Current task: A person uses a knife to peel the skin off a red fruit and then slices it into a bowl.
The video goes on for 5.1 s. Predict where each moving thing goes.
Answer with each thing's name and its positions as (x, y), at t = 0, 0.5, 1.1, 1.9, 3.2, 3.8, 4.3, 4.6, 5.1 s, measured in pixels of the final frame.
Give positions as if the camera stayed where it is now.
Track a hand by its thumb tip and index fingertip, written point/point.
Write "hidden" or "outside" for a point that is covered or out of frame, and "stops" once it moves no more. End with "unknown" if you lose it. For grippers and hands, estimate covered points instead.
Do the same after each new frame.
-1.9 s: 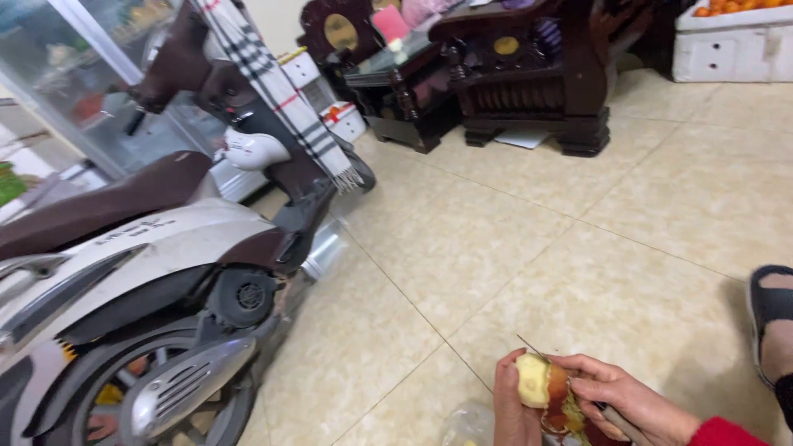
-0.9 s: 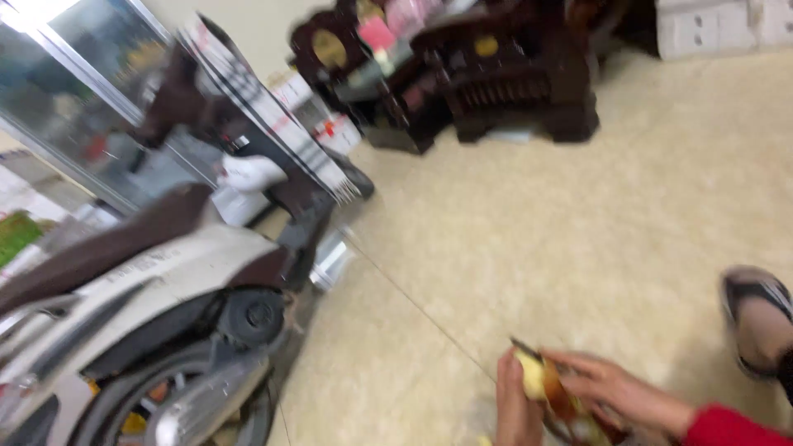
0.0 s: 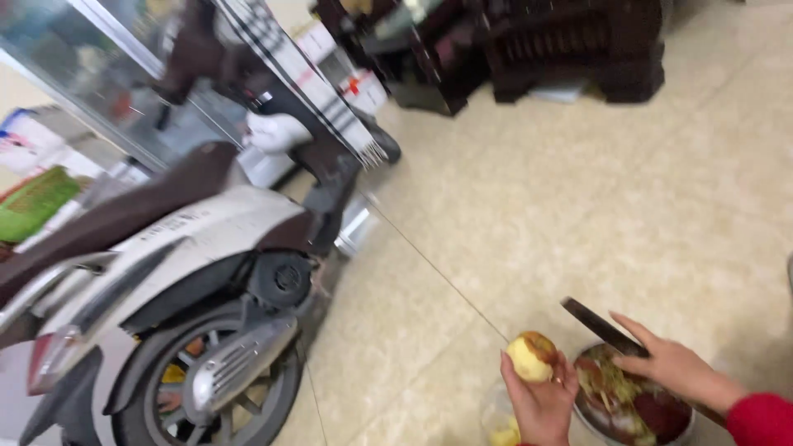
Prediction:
knife with dark blade and wooden handle: (638, 352) (636, 310) (659, 358) (627, 387) (609, 379) (604, 364) (611, 372) (617, 383) (614, 384)
red apple with pale yellow flesh: (532, 357) (530, 328) (540, 362) (546, 353) (557, 367) (559, 367) (557, 374) stops
left hand: (505, 355)/(537, 346) (507, 335)/(527, 312) (539, 384)/(518, 333) (557, 376)/(526, 328) (549, 383)/(544, 333) (560, 386)/(541, 329) (568, 400)/(537, 328) (586, 421)/(539, 342) (578, 420)/(530, 345)
right hand: (612, 361)/(610, 313) (624, 327)/(599, 266) (634, 353)/(594, 289) (607, 407)/(563, 340) (595, 399)/(557, 347) (588, 385)/(557, 334) (593, 388)/(557, 341) (610, 405)/(568, 349) (606, 407)/(569, 349)

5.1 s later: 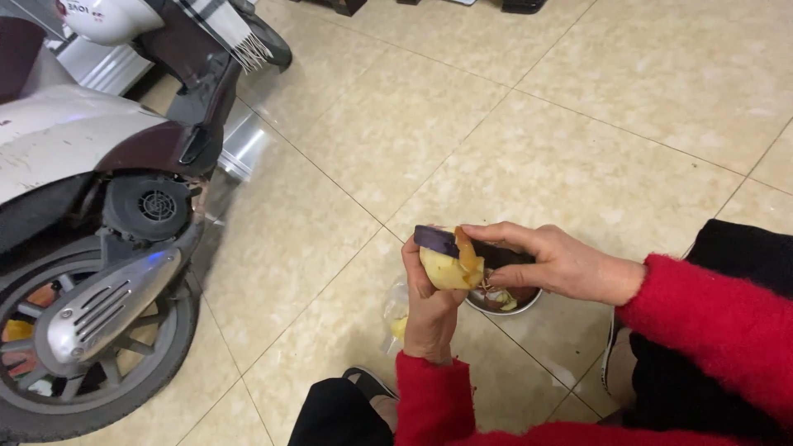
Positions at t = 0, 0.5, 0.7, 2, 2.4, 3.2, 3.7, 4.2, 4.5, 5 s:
knife with dark blade and wooden handle: (498, 256) (502, 262) (502, 264) (503, 255) (506, 249) (508, 253) (510, 246) (506, 249) (508, 250) (508, 228)
red apple with pale yellow flesh: (451, 260) (449, 264) (451, 264) (450, 249) (452, 252) (459, 245) (453, 241) (447, 243) (448, 244) (432, 241)
left hand: (467, 292)/(427, 235) (464, 303)/(428, 232) (466, 304)/(430, 235) (468, 280)/(427, 229) (471, 284)/(423, 230) (461, 263)/(433, 221) (459, 258)/(430, 219) (456, 262)/(427, 222) (455, 265)/(425, 225) (431, 247)/(406, 226)
right hand: (490, 276)/(462, 232) (500, 285)/(465, 230) (500, 283)/(466, 231) (490, 278)/(465, 229) (498, 277)/(472, 228) (498, 278)/(470, 216) (487, 256)/(461, 210) (478, 240)/(455, 203) (479, 236)/(452, 220) (486, 229)/(470, 212)

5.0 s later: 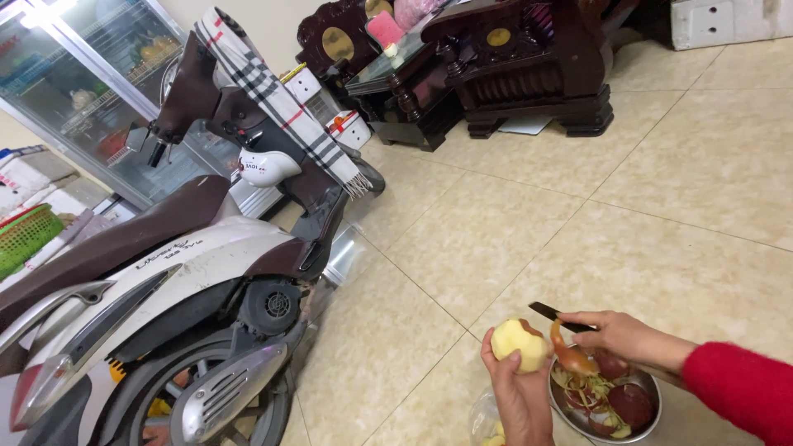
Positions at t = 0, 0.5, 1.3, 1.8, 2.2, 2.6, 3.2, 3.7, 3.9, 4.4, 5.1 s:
knife with dark blade and wooden handle: (601, 337) (588, 342) (574, 370) (564, 361) (564, 359) (592, 360) (637, 405) (642, 399) (636, 398) (605, 373) (574, 373)
red apple with pale yellow flesh: (519, 346) (512, 347) (509, 351) (510, 352) (516, 357) (523, 358) (526, 352) (530, 350) (528, 353) (531, 358) (544, 351)
left hand: (518, 351)/(493, 330) (493, 352)/(487, 333) (512, 361)/(483, 333) (522, 366)/(479, 339) (525, 371)/(485, 343) (500, 365)/(503, 335) (492, 356)/(515, 331) (497, 353)/(508, 338) (496, 354)/(507, 341) (500, 354)/(509, 346) (503, 347)/(519, 335)
right hand: (576, 337)/(556, 319) (570, 354)/(546, 299) (554, 390)/(527, 330) (546, 372)/(524, 324) (550, 366)/(529, 333) (565, 345)/(545, 330) (605, 389)/(612, 383) (609, 382)/(609, 377) (602, 379)/(601, 372) (580, 345)/(583, 375) (557, 361)/(542, 325)

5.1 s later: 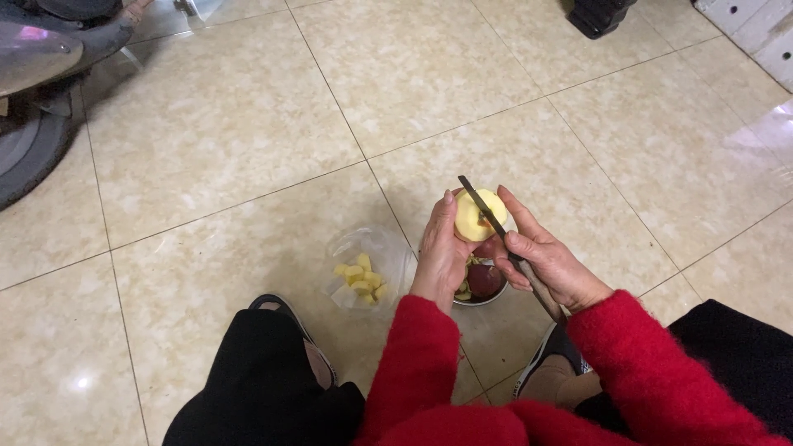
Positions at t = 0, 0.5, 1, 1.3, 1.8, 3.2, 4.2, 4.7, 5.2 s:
red apple with pale yellow flesh: (480, 214) (476, 217) (482, 219) (483, 220) (461, 209) (475, 217) (488, 212) (492, 209) (495, 207)
left hand: (445, 193)/(459, 189) (492, 218)/(461, 193) (498, 220)/(472, 191) (495, 229)/(474, 192) (427, 199)/(441, 190) (453, 210)/(458, 198) (514, 215)/(477, 193) (516, 230)/(480, 187) (517, 235)/(481, 185)

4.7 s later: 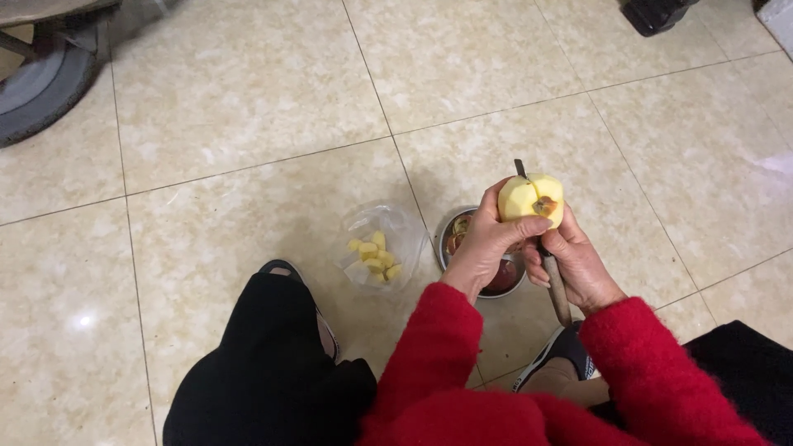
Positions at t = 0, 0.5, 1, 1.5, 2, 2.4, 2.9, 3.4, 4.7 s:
knife with dark blade and wooden handle: (544, 244) (547, 245) (543, 245) (543, 246) (532, 250) (529, 251) (527, 251) (523, 259) (519, 263)
red apple with pale yellow flesh: (530, 203) (535, 201) (528, 202) (496, 190) (504, 197) (503, 197) (504, 201) (504, 206) (497, 223)
left hand: (555, 228)/(519, 178) (557, 234)/(521, 176) (534, 222)/(510, 173) (461, 187)/(483, 175) (478, 194)/(485, 175) (480, 197)/(485, 175) (484, 198)/(487, 178) (521, 220)/(488, 186) (492, 213)/(489, 202)
right hand: (550, 226)/(542, 188) (557, 224)/(544, 190) (550, 225)/(543, 186) (561, 225)/(532, 186) (540, 236)/(541, 186) (534, 235)/(539, 183) (529, 233)/(537, 184) (521, 246)/(530, 190) (515, 241)/(514, 210)

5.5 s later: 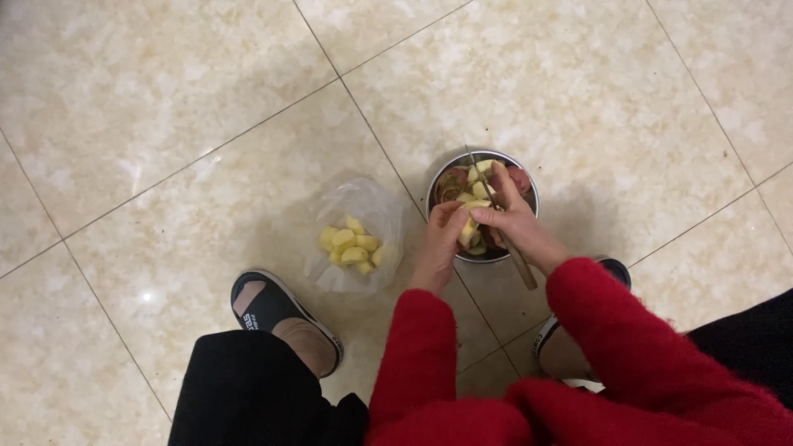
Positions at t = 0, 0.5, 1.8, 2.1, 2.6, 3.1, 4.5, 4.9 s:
knife with dark blade and wooden handle: (501, 222) (512, 212) (527, 207) (530, 231) (566, 278) (575, 277) (557, 251) (515, 243)
red apple with pale yellow flesh: (473, 221) (453, 223) (449, 208) (466, 193) (498, 187) (521, 196) (487, 208) (390, 190)
left hand: (464, 207)/(460, 203) (435, 206)/(448, 196) (437, 204)/(436, 191) (460, 200)/(455, 170) (502, 206)/(489, 154) (509, 240)/(506, 148) (476, 231)/(492, 153) (372, 188)/(380, 168)
right hand: (467, 207)/(494, 159) (496, 185)/(505, 168) (510, 189)/(527, 162) (513, 219)/(502, 167) (518, 283)/(521, 198) (550, 293)/(551, 198) (538, 241)/(532, 182) (511, 198)/(499, 243)

